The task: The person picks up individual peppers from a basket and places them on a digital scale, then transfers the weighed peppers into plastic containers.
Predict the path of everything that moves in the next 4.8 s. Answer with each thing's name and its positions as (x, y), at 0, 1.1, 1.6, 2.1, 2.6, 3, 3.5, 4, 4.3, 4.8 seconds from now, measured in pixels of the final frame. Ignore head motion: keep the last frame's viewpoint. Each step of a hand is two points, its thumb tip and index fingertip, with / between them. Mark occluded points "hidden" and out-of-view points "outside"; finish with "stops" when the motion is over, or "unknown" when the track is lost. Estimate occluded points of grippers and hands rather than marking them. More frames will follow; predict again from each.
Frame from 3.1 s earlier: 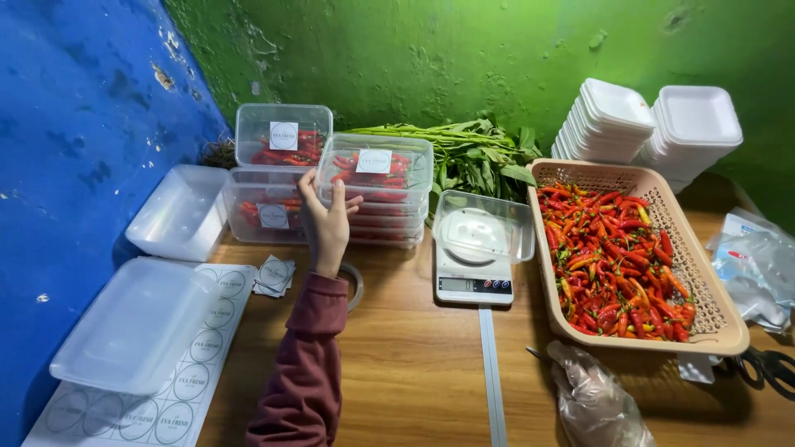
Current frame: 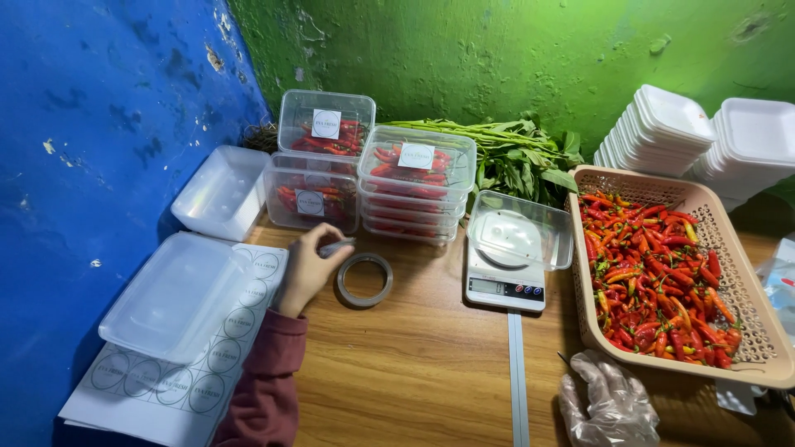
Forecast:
stack of square paper labels: (335, 247) hidden (438, 322) (442, 318) (443, 321) (444, 322) (447, 327) (451, 310) (374, 247) (320, 253)
left hand: (355, 252)/(347, 247) (459, 344)/(472, 310) (462, 338)/(467, 317) (458, 326)/(467, 317) (465, 330)/(471, 321) (462, 327)/(468, 322) (458, 337)/(468, 330) (452, 309)/(448, 304) (372, 246)/(372, 252) (319, 251)/(305, 245)
right hand: (557, 383)/(569, 351) (467, 353)/(464, 325) (456, 349)/(449, 313) (464, 337)/(462, 303) (462, 335)/(462, 302) (463, 334)/(462, 303) (466, 326)/(467, 315) (482, 317)/(479, 305) stops

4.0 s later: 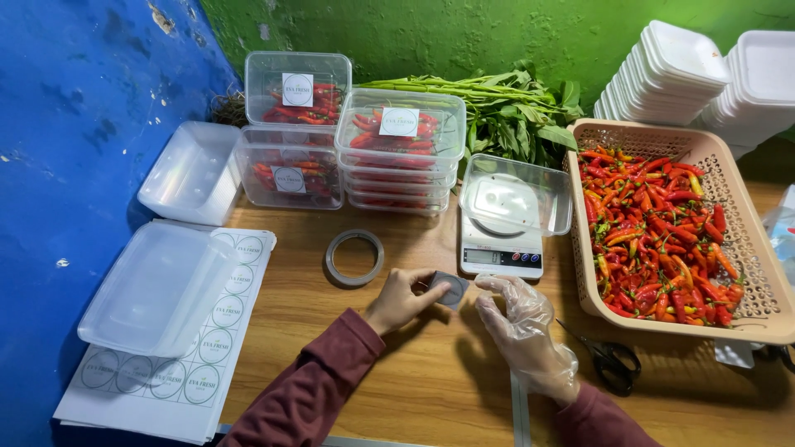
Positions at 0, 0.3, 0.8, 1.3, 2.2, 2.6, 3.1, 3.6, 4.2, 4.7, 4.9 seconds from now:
stack of square paper labels: (448, 289) (362, 227) (306, 234) stops
single square paper label: hidden hidden hidden hidden hidden hidden (311, 226) (421, 275) (438, 284) stops
roll of tape: (354, 257) (354, 257) (354, 257) (354, 257) (354, 257) (354, 257) (354, 257) (354, 257) (354, 256) (465, 290) (474, 306)
left hand: (449, 287)/(446, 281) (361, 224)/(361, 230) (306, 231)/(290, 225) (327, 231)/(274, 213) (324, 233)/(276, 208) (321, 232)/(279, 205) (321, 226)/(278, 196) (431, 274)/(405, 232) (388, 264)/(375, 257) (444, 283)/(452, 290) (454, 297)/(471, 296)
right hand: (481, 298)/(478, 284) (486, 298)/(481, 281) (482, 300)/(475, 283) (480, 301)/(475, 282) (482, 303)/(476, 283) (482, 302)/(476, 284) (483, 302)/(477, 285) (485, 301)/(479, 282) (487, 300)/(481, 282) (502, 300)/(497, 264) (506, 299)/(492, 288)

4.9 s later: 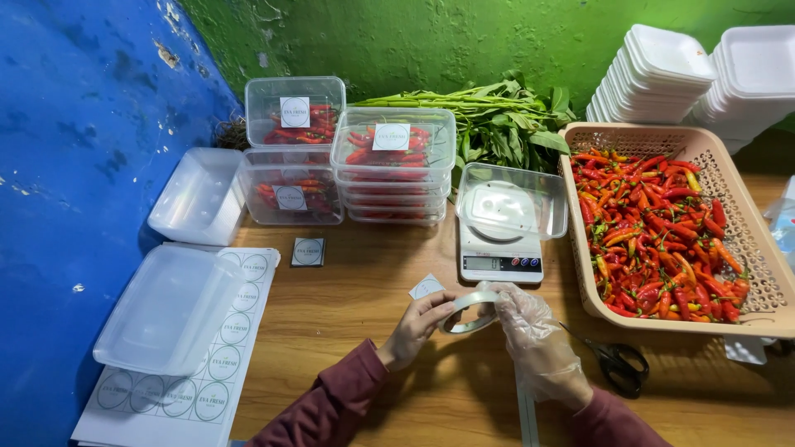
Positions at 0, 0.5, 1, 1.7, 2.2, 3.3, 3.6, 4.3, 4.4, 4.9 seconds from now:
single square paper label: (426, 289) (426, 289) (426, 289) (426, 289) (426, 289) (394, 268) (294, 239) (309, 249) stops
roll of tape: (471, 312) (479, 310) (481, 307) (464, 299) (374, 250) stops
left hand: (451, 304)/(468, 303) (436, 304)/(455, 290) (449, 308)/(451, 303) (438, 296)/(428, 271) (354, 249)/(328, 242) (392, 263)/(380, 251) (295, 233)/(270, 229) (312, 247)/(280, 229) (312, 247)/(279, 228) (315, 242)/(314, 230)
right hand: (501, 303)/(488, 293) (506, 313)/(501, 288) (511, 314)/(508, 287) (505, 322)/(499, 290) (499, 301)/(477, 289) (490, 303)/(472, 290) stops

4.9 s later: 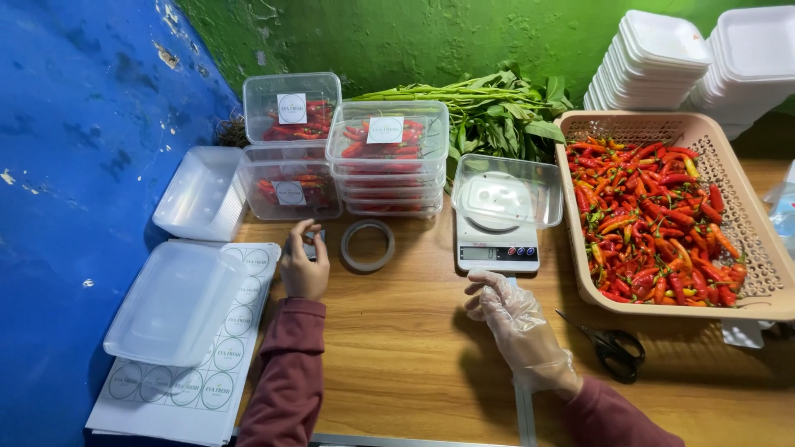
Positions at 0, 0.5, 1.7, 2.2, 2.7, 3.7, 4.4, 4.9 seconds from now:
orange-red chili pepper: hidden hidden hidden hidden hidden (500, 225) (524, 141) (525, 118)
left hand: (314, 235)/(312, 223) (427, 288)/(441, 279) (439, 281)/(447, 271) (438, 279)/(445, 269) (435, 280)/(443, 271) (441, 276)/(445, 268) (470, 145)/(478, 132) (479, 127)/(488, 119)
right hand: (483, 293)/(467, 281) (520, 253)/(516, 231) (599, 191)/(606, 169) (653, 195)/(637, 191) (671, 157)/(676, 148) (513, 206)/(518, 203) (552, 125)/(561, 111) (543, 102)/(561, 86)

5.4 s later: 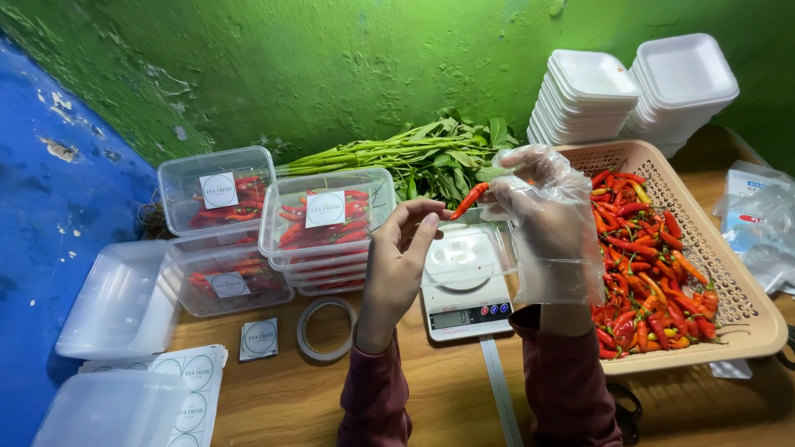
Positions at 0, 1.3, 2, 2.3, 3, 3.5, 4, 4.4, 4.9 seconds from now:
orange-red chili pepper: (470, 200) (594, 199) hidden hidden hidden hidden hidden hidden hidden
deep red chili pepper: hidden hidden hidden hidden hidden (543, 208) (522, 217) (516, 211) (512, 217)
left hand: (434, 214)/(445, 206) (435, 219)/(445, 213) (432, 221)/(442, 213) (440, 222)/(446, 209) (445, 228)/(444, 210) (484, 242)/(481, 223) (494, 238)/(489, 237) (481, 233)/(480, 235) (476, 230)/(478, 235)
right hand: (490, 180)/(498, 162) (618, 191)/(605, 187) (595, 233)/(576, 216) (554, 225)/(551, 219) (566, 233)/(552, 211) (558, 211)/(548, 188) (537, 226)/(522, 200) (560, 217)/(533, 183) (536, 230)/(521, 201)

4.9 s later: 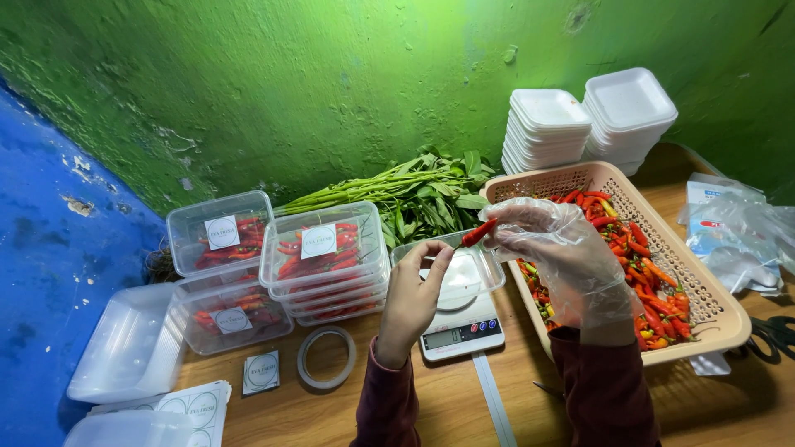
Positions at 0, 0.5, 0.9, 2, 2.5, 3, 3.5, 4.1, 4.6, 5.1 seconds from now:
small orange chili pepper: hidden hidden hidden hidden hidden hidden (528, 227) (513, 260) (517, 262) (506, 268)
left hand: (448, 246)/(452, 251) (451, 249)/(455, 253) (455, 250)/(457, 255) (469, 261)/(463, 263) (462, 266)/(461, 260) (461, 266)/(461, 257) (464, 265)/(465, 256) (491, 261)/(492, 256) (484, 258)/(484, 257) (475, 255)/(477, 252)
right hand: (498, 242)/(485, 219) (486, 250)/(470, 232) (479, 253)/(471, 234) (567, 245)/(556, 255) (542, 259)/(531, 237) (529, 259)/(525, 236) (528, 238)/(521, 214) (519, 257)/(507, 251) (517, 248)/(512, 256) (520, 278)/(512, 266)

